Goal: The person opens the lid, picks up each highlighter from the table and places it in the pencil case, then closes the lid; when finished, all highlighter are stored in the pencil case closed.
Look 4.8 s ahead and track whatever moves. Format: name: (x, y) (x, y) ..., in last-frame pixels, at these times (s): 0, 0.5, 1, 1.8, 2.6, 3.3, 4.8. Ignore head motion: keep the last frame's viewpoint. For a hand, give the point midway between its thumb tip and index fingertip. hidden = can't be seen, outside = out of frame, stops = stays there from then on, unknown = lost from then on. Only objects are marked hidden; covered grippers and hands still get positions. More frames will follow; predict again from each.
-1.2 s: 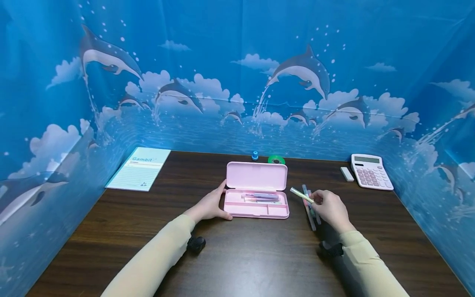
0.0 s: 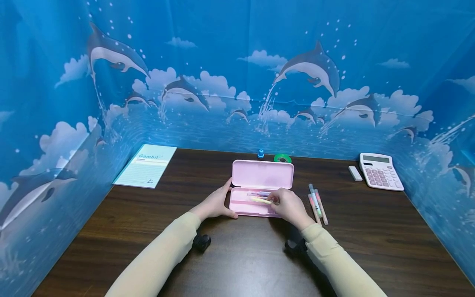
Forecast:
yellow highlighter: (262, 200) (249, 204) (252, 207) stops
peach highlighter: (321, 206) (321, 206) (321, 206) (321, 206) (321, 206) (325, 201) (275, 199)
right hand: (264, 204) (252, 205) (259, 201) (302, 201) (319, 209) (326, 210) (280, 205)

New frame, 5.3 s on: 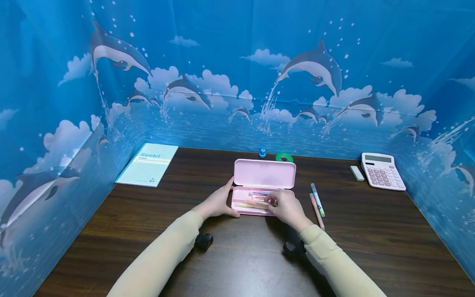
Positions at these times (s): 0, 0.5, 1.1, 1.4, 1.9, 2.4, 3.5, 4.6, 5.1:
white and green highlighter with gray cap: (318, 200) (318, 200) (318, 200) (318, 200) (318, 200) (318, 200) (323, 197) (277, 197) (261, 201)
right hand: (261, 205) (255, 206) (271, 201) (285, 200) (309, 200) (315, 204) (324, 207) (282, 203) (263, 204)

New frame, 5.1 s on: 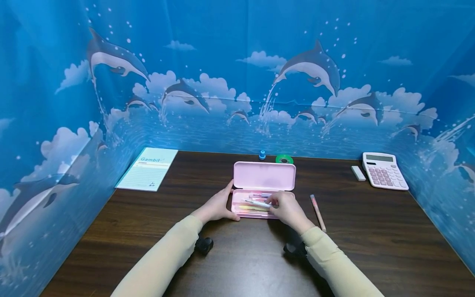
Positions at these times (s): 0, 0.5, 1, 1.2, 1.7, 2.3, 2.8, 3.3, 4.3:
pink and tan highlighter: (318, 213) (318, 213) (318, 213) (318, 213) (318, 213) (318, 213) (318, 215) (313, 207) (268, 203)
right hand: (263, 207) (257, 206) (267, 203) (276, 202) (304, 207) (316, 215) (315, 217) (314, 214) (271, 207)

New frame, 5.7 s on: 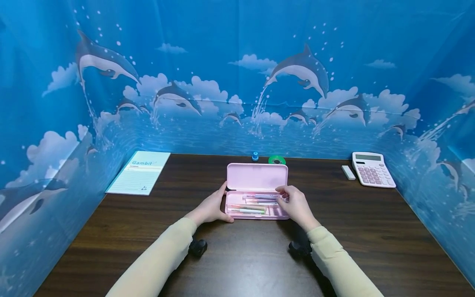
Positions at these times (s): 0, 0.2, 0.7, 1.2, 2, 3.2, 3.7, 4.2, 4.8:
pink pencil case: (257, 193) (257, 193) (257, 193) (257, 193) (259, 198) (258, 204) stops
right hand: (271, 195) (280, 194) (282, 190) (282, 191) (287, 186) (280, 201) stops

